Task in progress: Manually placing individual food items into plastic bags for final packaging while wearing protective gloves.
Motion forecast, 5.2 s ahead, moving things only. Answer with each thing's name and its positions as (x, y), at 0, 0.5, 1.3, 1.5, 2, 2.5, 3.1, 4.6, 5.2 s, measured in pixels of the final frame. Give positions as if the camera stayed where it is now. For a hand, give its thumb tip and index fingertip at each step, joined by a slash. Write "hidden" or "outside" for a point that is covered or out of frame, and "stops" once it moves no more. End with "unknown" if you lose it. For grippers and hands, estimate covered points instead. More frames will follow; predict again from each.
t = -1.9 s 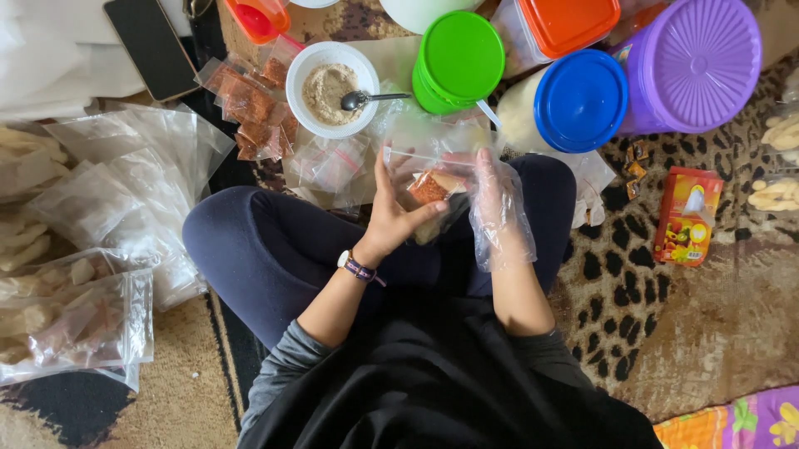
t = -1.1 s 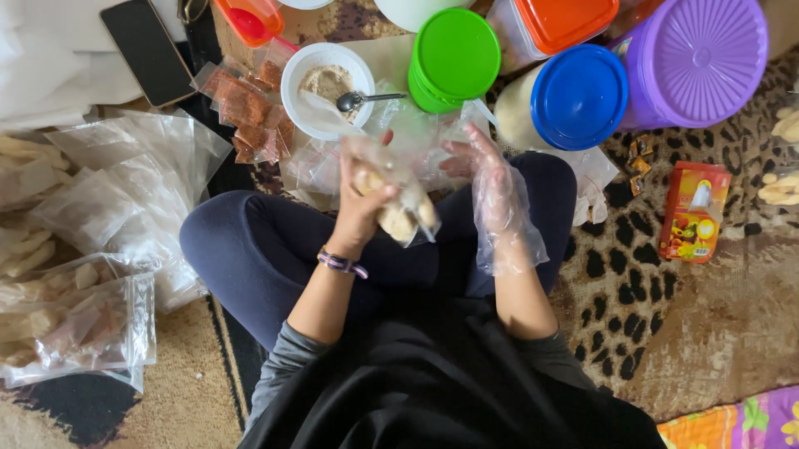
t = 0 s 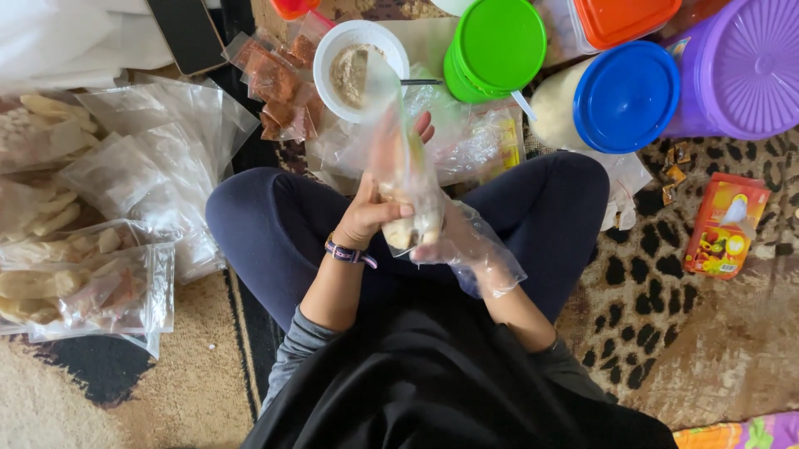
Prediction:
clear zip bag of crackers and seasoning sachets: (402, 175) (404, 169) (387, 168) (392, 166) (410, 156) (407, 153) (404, 156) (408, 149) (410, 160)
left hand: (406, 214)/(398, 111) (399, 201)/(369, 101) (336, 175)/(363, 99) (330, 192)/(372, 102) (410, 183)/(410, 144) (420, 179)/(406, 146) (422, 166)/(375, 120) (427, 171)/(373, 118) (409, 150)/(387, 129)
right hand: (419, 258)/(407, 184) (390, 232)/(437, 161) (394, 242)/(449, 162) (398, 232)/(443, 169) (403, 233)/(442, 167) (418, 221)/(448, 160) (431, 208)/(433, 160) (427, 209)/(429, 183) (417, 210)/(421, 181)

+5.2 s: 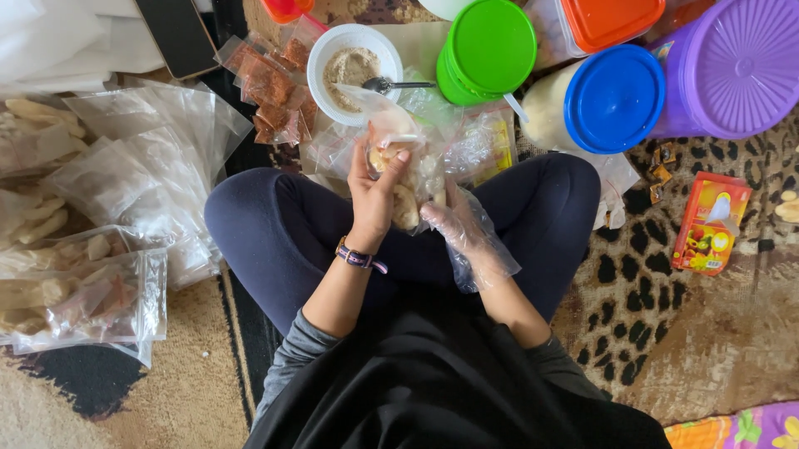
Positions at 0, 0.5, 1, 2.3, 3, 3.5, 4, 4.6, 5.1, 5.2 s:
clear zip bag of crackers and seasoning sachets: (404, 162) (404, 163) (433, 176) (466, 172) (402, 150) (403, 148) (421, 160) (404, 170) stops
left hand: (403, 152)/(381, 132) (384, 151)/(386, 137) (428, 168)/(420, 147) (486, 226)/(424, 141) (418, 166)/(359, 128) (418, 171)/(363, 135) (428, 181)/(379, 134) (416, 173)/(356, 133) (407, 174)/(352, 143) (408, 173)/(352, 141)
right hand: (412, 211)/(415, 183) (428, 208)/(421, 184) (468, 182)/(455, 140) (512, 146)/(490, 149) (444, 203)/(439, 158) (433, 203)/(431, 169) (415, 221)/(424, 192) (397, 224)/(420, 201) (403, 229)/(421, 206) (405, 228)/(424, 206)

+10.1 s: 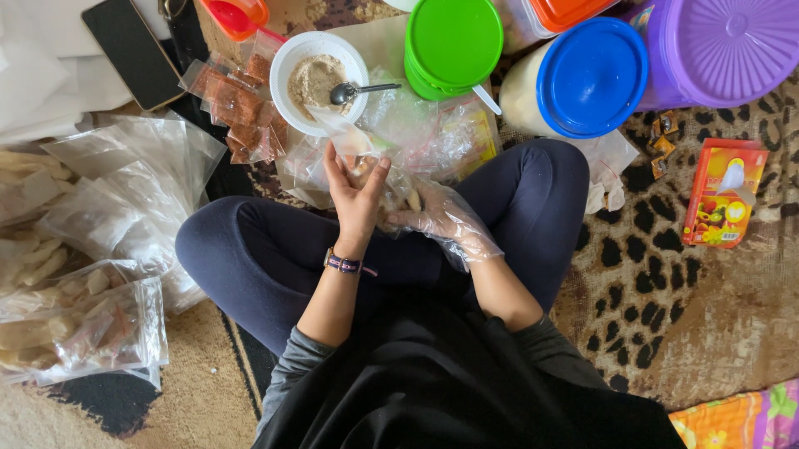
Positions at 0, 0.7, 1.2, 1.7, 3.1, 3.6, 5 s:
left hand: (388, 164)/(330, 141) (387, 165)/(330, 142) (392, 164)/(333, 141) (394, 163)/(337, 136) (354, 169)/(317, 138) (379, 168)/(320, 138) (387, 160)/(345, 142)
right hand: (379, 223)/(401, 206) (379, 223)/(395, 201) (376, 223)/(397, 204) (377, 223)/(398, 204) (377, 235)/(390, 183) (391, 223)/(399, 179) (405, 208)/(408, 157)

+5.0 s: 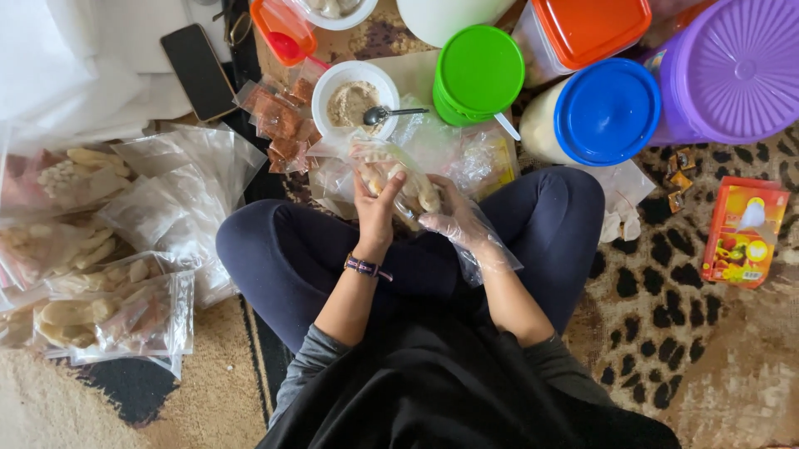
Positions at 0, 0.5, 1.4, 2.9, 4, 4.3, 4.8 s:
clear zip bag of crackers and seasoning sachets: (397, 180) (399, 177) (396, 178) (396, 177) (396, 178) (397, 179) (390, 196)
left hand: (406, 174)/(368, 157) (417, 183)/(377, 158) (415, 178)/(378, 161) (416, 177)/(375, 160) (416, 176)/(373, 159) (418, 172)/(365, 162) (388, 170)/(343, 156)
right hand: (420, 219)/(425, 173) (417, 224)/(421, 181) (415, 218)/(415, 187) (412, 216)/(410, 184) (411, 217)/(409, 187) (413, 216)/(411, 187) (424, 222)/(420, 215)

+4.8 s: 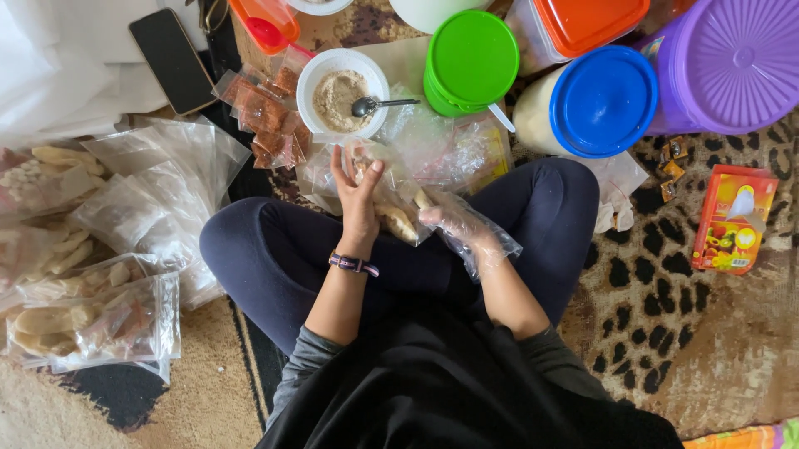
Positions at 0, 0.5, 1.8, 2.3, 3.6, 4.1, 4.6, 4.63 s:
clear zip bag of crackers and seasoning sachets: (385, 190) (379, 185) (384, 177) (390, 170) stops
left hand: (383, 163)/(335, 148) (383, 162)/(329, 149) (383, 164)/(351, 148) (389, 172)/(368, 149) (415, 168)/(388, 156) (410, 167)/(385, 154) stops
right hand: (420, 216)/(416, 209) (409, 210)/(398, 187) (436, 186)/(411, 172) (427, 213)/(412, 180) (410, 229)/(406, 197) (408, 226)/(404, 194) (402, 225)/(400, 195) (401, 225)/(399, 195)

